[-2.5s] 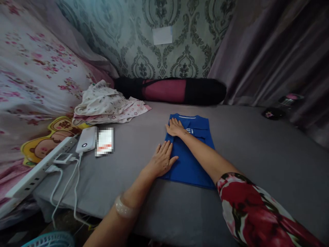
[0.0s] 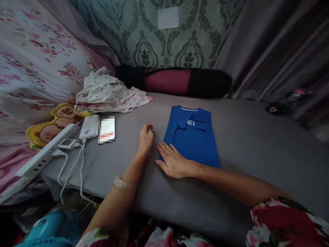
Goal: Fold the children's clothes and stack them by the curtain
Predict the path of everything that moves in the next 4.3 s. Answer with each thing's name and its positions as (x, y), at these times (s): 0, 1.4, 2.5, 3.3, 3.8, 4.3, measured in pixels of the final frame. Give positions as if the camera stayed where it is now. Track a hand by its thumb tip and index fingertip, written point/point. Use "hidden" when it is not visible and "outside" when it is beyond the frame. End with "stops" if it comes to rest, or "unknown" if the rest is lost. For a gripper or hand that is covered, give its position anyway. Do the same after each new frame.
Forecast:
left hand: (150, 129)/(153, 126) (172, 141)/(174, 133) (181, 149)/(179, 137) (182, 150)/(176, 137) (177, 144)/(173, 135) (175, 147)/(171, 146)
right hand: (156, 161)/(157, 148) (177, 116)/(174, 115) unknown

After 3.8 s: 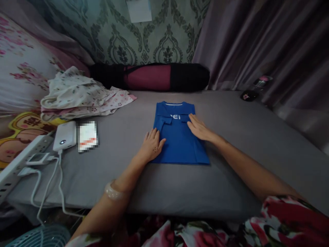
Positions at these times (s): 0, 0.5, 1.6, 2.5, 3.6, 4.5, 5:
blue children's T-shirt: (178, 133) (178, 134) (176, 134) (178, 134) (178, 131) (178, 128) (177, 126)
left hand: (164, 139)/(160, 131) (163, 142)/(159, 142) (169, 142)/(164, 130) (167, 164)/(167, 156) (162, 153)/(162, 146) (156, 139)/(156, 140) (157, 138)/(155, 138)
right hand: (188, 122)/(188, 115) (192, 149)/(192, 146) (191, 146)/(191, 133) (192, 164)/(192, 158) (203, 157)/(192, 147) (201, 143)/(197, 141) (198, 139)/(198, 137)

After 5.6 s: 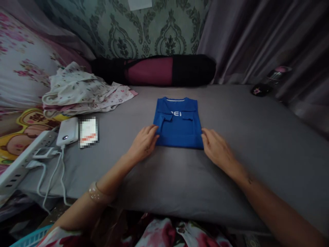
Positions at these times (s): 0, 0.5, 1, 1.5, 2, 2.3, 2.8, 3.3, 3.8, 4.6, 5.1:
blue children's T-shirt: (178, 123) (177, 123) (177, 123) (177, 123) (177, 123) (177, 123) (177, 123) (177, 123) (177, 122) (178, 123) (182, 134)
left hand: (159, 137)/(160, 128) (173, 144)/(174, 132) (171, 141)/(170, 127) (170, 140)/(165, 126) (165, 134)/(161, 123) (170, 135)/(167, 123) (176, 144)/(176, 131) (173, 147)/(174, 145) (172, 146)/(173, 142) (149, 142)/(163, 134) (149, 154)/(159, 149)
right hand: (202, 137)/(199, 129) (180, 152)/(174, 140) (184, 143)/(180, 131) (188, 138)/(190, 126) (191, 134)/(194, 124) (187, 135)/(187, 123) unknown

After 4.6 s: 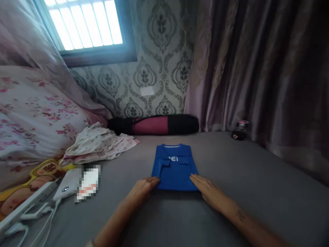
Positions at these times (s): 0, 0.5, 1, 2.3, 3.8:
blue children's T-shirt: (175, 168) (179, 179) (176, 170) (175, 164) (175, 164)
left hand: (147, 190)/(162, 181) (147, 205)/(158, 198) (156, 164)/(156, 166) (159, 153)/(156, 156) (172, 161)/(168, 154)
right hand: (208, 191)/(189, 179) (219, 211)/(198, 194) (195, 163)/(195, 167) (192, 154)/(194, 155) (177, 160)/(178, 154)

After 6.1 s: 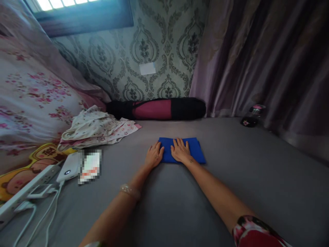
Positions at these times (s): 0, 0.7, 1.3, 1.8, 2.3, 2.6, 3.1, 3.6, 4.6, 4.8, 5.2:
left hand: (163, 147)/(161, 142) (152, 147)/(155, 141) (151, 144)/(154, 141) (153, 144)/(155, 140) (160, 147)/(161, 141) (166, 150)/(165, 143) (169, 153)/(168, 146) (172, 156)/(168, 146) (173, 145)/(172, 141) (170, 140)/(168, 139) (168, 144)/(166, 142)
right hand: (171, 146)/(174, 140) (161, 145)/(164, 139) (156, 144)/(159, 138) (157, 144)/(158, 139) (159, 151)/(161, 142) (170, 145)/(170, 138) (171, 148)/(172, 141) (183, 145)/(188, 139) (187, 144)/(190, 139) (188, 140)/(189, 139) (190, 143)/(190, 142)

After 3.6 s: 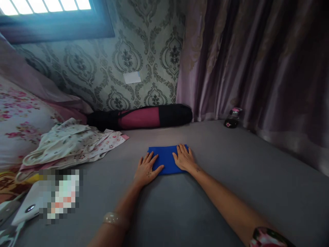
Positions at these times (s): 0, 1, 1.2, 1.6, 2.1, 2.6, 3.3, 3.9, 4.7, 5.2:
blue children's T-shirt: (170, 160) (170, 160) (170, 160) (170, 160) (170, 157) (168, 141) (168, 155) stops
left hand: (162, 166)/(158, 155) (164, 154)/(162, 150) (159, 149)/(158, 147) (158, 153)/(155, 151) (153, 150)/(153, 145) (149, 143)/(153, 140) (148, 166)/(157, 162) (169, 160)/(165, 151) (168, 152)/(166, 145) (168, 152)/(168, 145)
right hand: (174, 153)/(178, 146) (177, 151)/(180, 145) (178, 147)/(179, 145) (180, 150)/(180, 149) (184, 146)/(181, 142) (187, 140)/(182, 138) (190, 163)/(180, 164) unknown

